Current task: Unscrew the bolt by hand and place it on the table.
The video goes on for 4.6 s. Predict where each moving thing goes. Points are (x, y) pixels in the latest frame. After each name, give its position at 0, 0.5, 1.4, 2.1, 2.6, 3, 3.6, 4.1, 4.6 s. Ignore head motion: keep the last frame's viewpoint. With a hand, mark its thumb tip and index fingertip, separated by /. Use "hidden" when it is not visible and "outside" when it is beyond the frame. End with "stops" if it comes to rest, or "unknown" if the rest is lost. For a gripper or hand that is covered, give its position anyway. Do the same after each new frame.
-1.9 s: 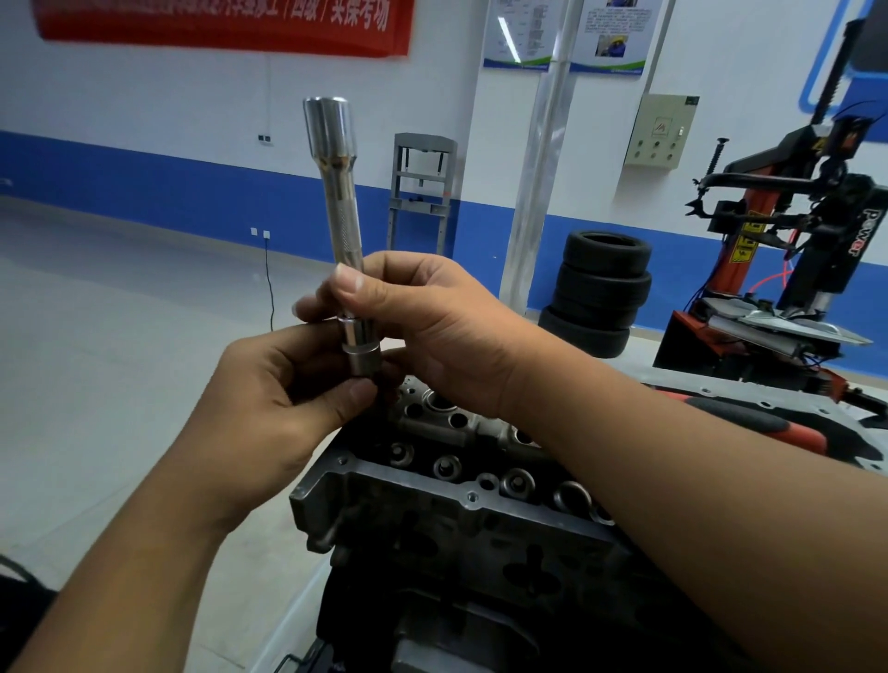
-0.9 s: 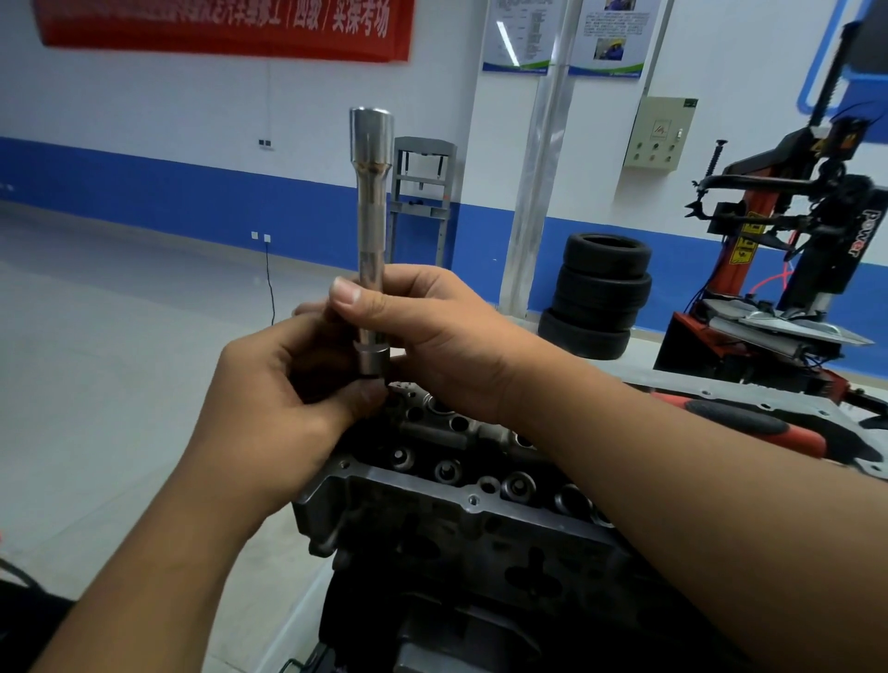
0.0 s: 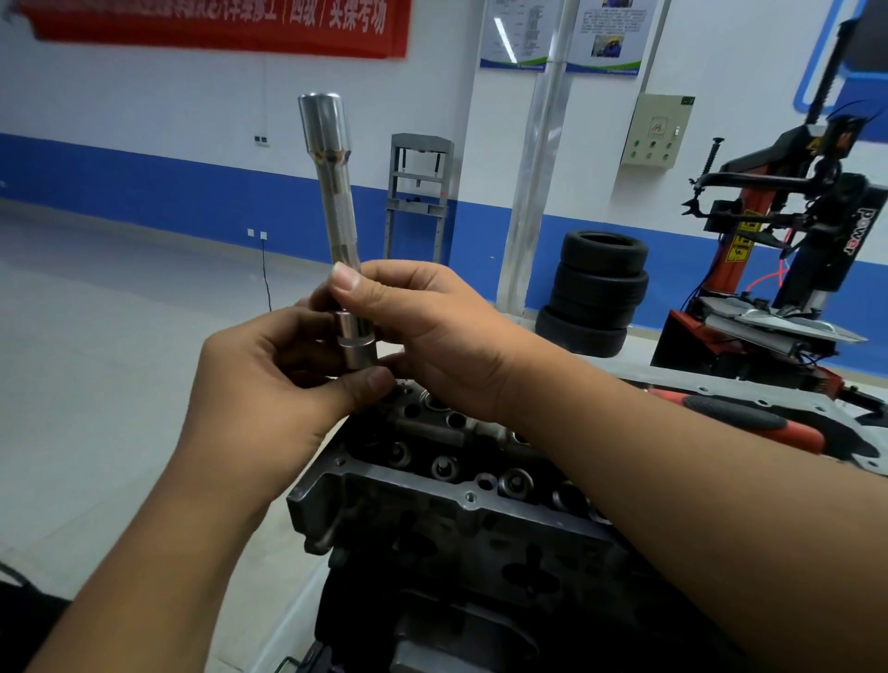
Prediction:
chrome socket extension bar with bit socket: (343, 241) (321, 239) (336, 238) (347, 239) (346, 237) (359, 239) (375, 239) (375, 238) (365, 235)
left hand: (382, 382)/(363, 312) (373, 346)/(354, 315) (368, 334)/(346, 297) (364, 319)/(382, 283) (347, 331)/(375, 298) (345, 319)/(370, 284) (364, 337)/(393, 313) (377, 343)/(381, 300) (392, 363)/(373, 312)
right hand: (336, 282)/(320, 312) (331, 285)/(325, 309) (336, 273)/(320, 310) (342, 269)/(324, 306) (342, 273)/(320, 307) (341, 272)/(335, 306) (330, 292)/(335, 306) stops

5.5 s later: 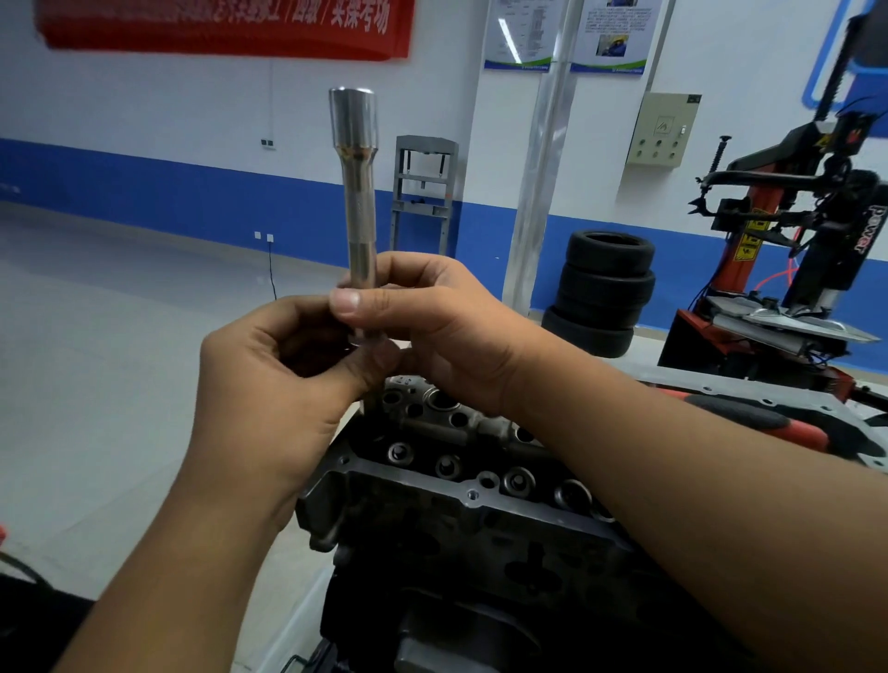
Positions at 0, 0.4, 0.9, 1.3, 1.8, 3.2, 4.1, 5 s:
chrome socket extension bar with bit socket: (362, 233) (333, 235) (319, 237) (335, 236) (353, 234) (360, 234) (361, 232) (353, 232)
left hand: (393, 346)/(375, 297) (363, 333)/(376, 297) (343, 332)/(365, 300) (354, 337)/(367, 289) (376, 345)/(361, 291) (352, 329)/(385, 296) (364, 333)/(394, 303) (357, 329)/(379, 296)
right hand: (334, 313)/(343, 306) (332, 314)/(353, 305) (335, 296)/(329, 304) (334, 305)/(320, 312) (331, 321)/(324, 315) (339, 325)/(332, 316) (338, 298)/(334, 309) (339, 290)/(344, 317)

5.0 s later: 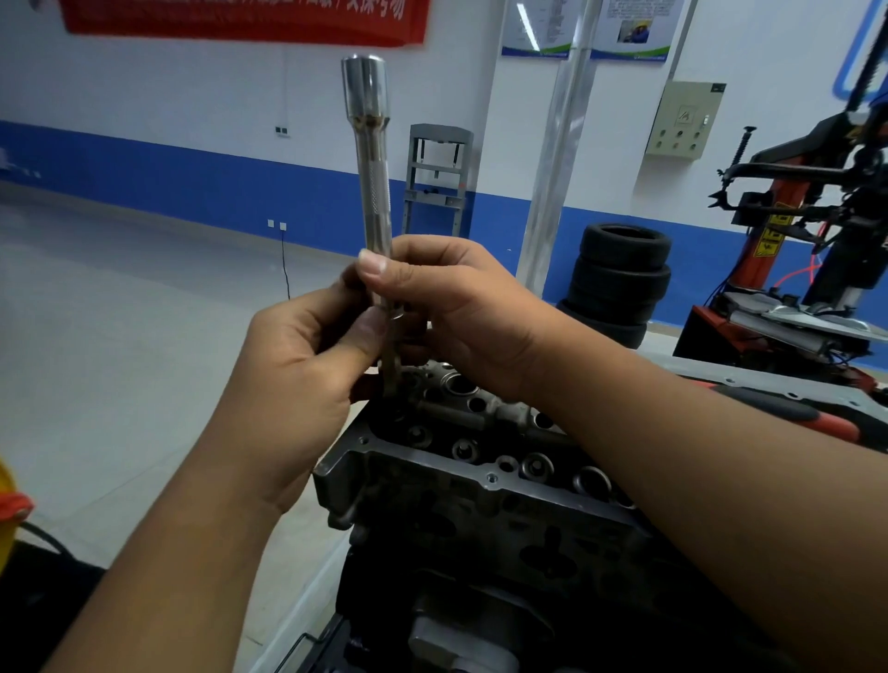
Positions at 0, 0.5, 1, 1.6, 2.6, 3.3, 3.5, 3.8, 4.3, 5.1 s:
chrome socket extension bar with bit socket: (377, 212) (370, 212) (372, 213) (380, 214) (374, 212) (377, 211) (377, 210) (378, 211) (349, 211) (375, 212)
left hand: (380, 309)/(401, 278) (386, 317)/(390, 280) (398, 317)/(378, 281) (374, 306)/(396, 269) (374, 314)/(382, 282) (400, 323)/(380, 288) (379, 304)/(403, 277) (405, 307)/(393, 283) (404, 330)/(392, 296) (373, 301)/(403, 291)
right hand: (362, 270)/(367, 297) (362, 268)/(353, 292) (359, 267)/(351, 298) (369, 263)/(352, 289) (366, 269)/(356, 294) (359, 283)/(360, 297) (360, 275)/(361, 291) (363, 273)/(367, 296) (356, 269)/(371, 278) (364, 267)/(364, 286)

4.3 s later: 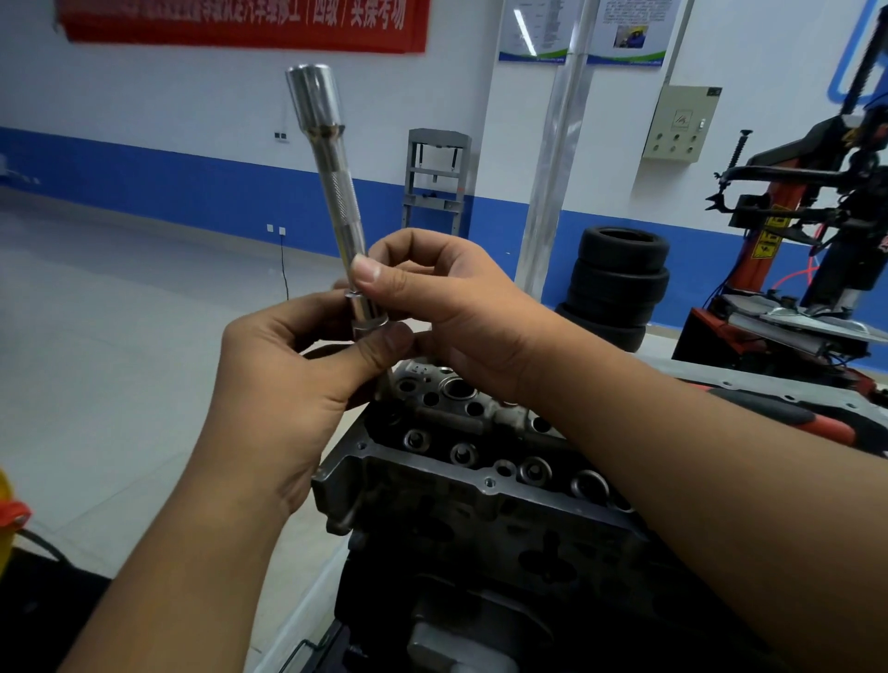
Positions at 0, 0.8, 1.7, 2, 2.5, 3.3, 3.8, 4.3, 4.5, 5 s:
chrome socket extension bar with bit socket: (347, 218) (372, 218) (380, 219) (368, 219) (382, 218) (395, 219) (387, 218) stops
left hand: (402, 336)/(390, 301) (371, 307)/(401, 297) (389, 316)/(393, 287) (378, 319)/(404, 286) (405, 364)/(413, 311) (395, 363)/(424, 320) (415, 367)/(404, 313) (410, 368)/(411, 317) (412, 369)/(402, 318) (403, 369)/(412, 318)
right hand: (354, 275)/(369, 284) (362, 273)/(362, 291) (364, 283)/(361, 298) (359, 285)/(374, 285) (361, 296)/(362, 288) (371, 297)/(363, 290) (369, 298)/(358, 292) stops

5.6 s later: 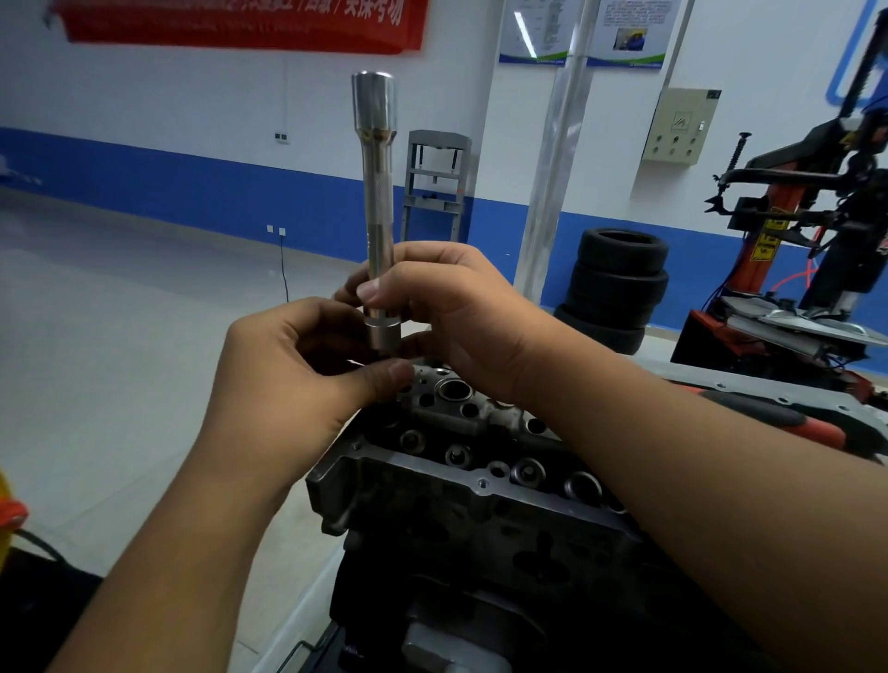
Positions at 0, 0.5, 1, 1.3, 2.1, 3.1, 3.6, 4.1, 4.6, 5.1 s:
chrome socket extension bar with bit socket: (379, 222) (379, 222) (382, 221) (384, 221) (378, 222) (379, 221) (368, 223) (386, 222) (356, 222) (362, 221)
left hand: (406, 370)/(394, 318) (394, 375)/(421, 326) (420, 383)/(397, 336) (412, 380)/(408, 335) (407, 368)/(390, 317) (414, 366)/(397, 314) (406, 368)/(411, 321) (401, 366)/(409, 310) (415, 361)/(392, 318) (403, 345)/(382, 308)
right hand: (360, 301)/(351, 297) (361, 304)/(352, 298) (357, 299)/(348, 296) (361, 299)/(351, 297) (360, 297)/(352, 299) (359, 301)/(355, 302) (347, 297)/(351, 306) (361, 301)/(362, 306) (345, 295)/(360, 301) (361, 265)/(349, 293)

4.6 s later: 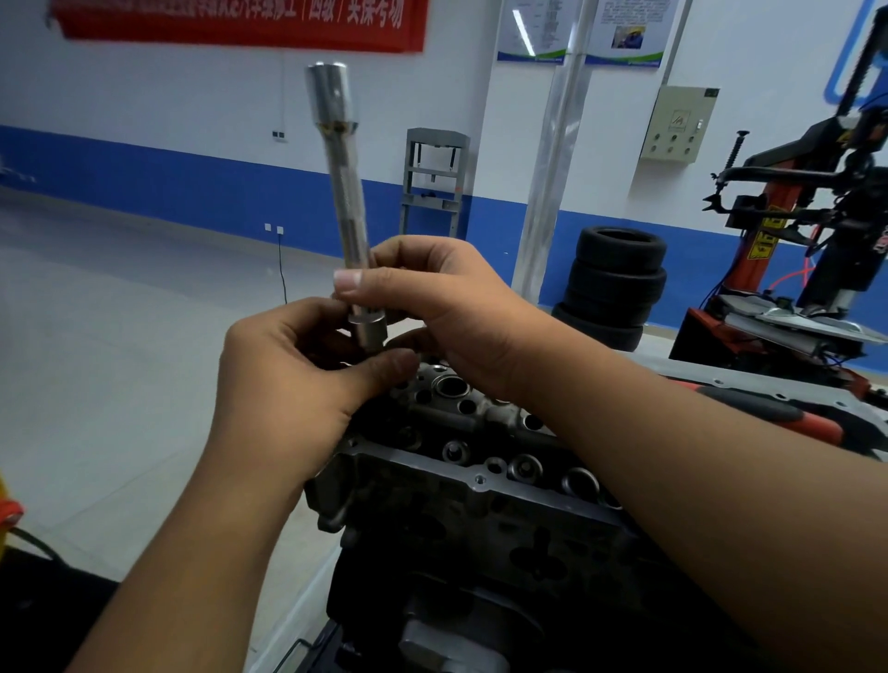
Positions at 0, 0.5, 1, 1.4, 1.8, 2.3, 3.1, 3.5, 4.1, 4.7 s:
chrome socket extension bar with bit socket: (351, 216) (357, 216) (356, 217) (387, 215) (357, 216) (338, 218) (356, 216) (355, 217) (362, 215) (395, 216)
left hand: (411, 357)/(388, 314) (398, 341)/(378, 304) (369, 302)/(394, 298) (391, 305)/(398, 277) (397, 313)/(371, 277) (351, 300)/(371, 270) (360, 316)/(383, 290) (381, 322)/(398, 292) (404, 365)/(388, 308) (398, 372)/(409, 315)
right hand: (340, 291)/(355, 296) (357, 260)/(345, 289) (358, 260)/(340, 288) (350, 266)/(360, 273) (354, 254)/(344, 276) (357, 262)/(344, 282) (358, 256)/(332, 281) (357, 257)/(348, 280) (351, 249)/(336, 291) (350, 252)/(354, 297)

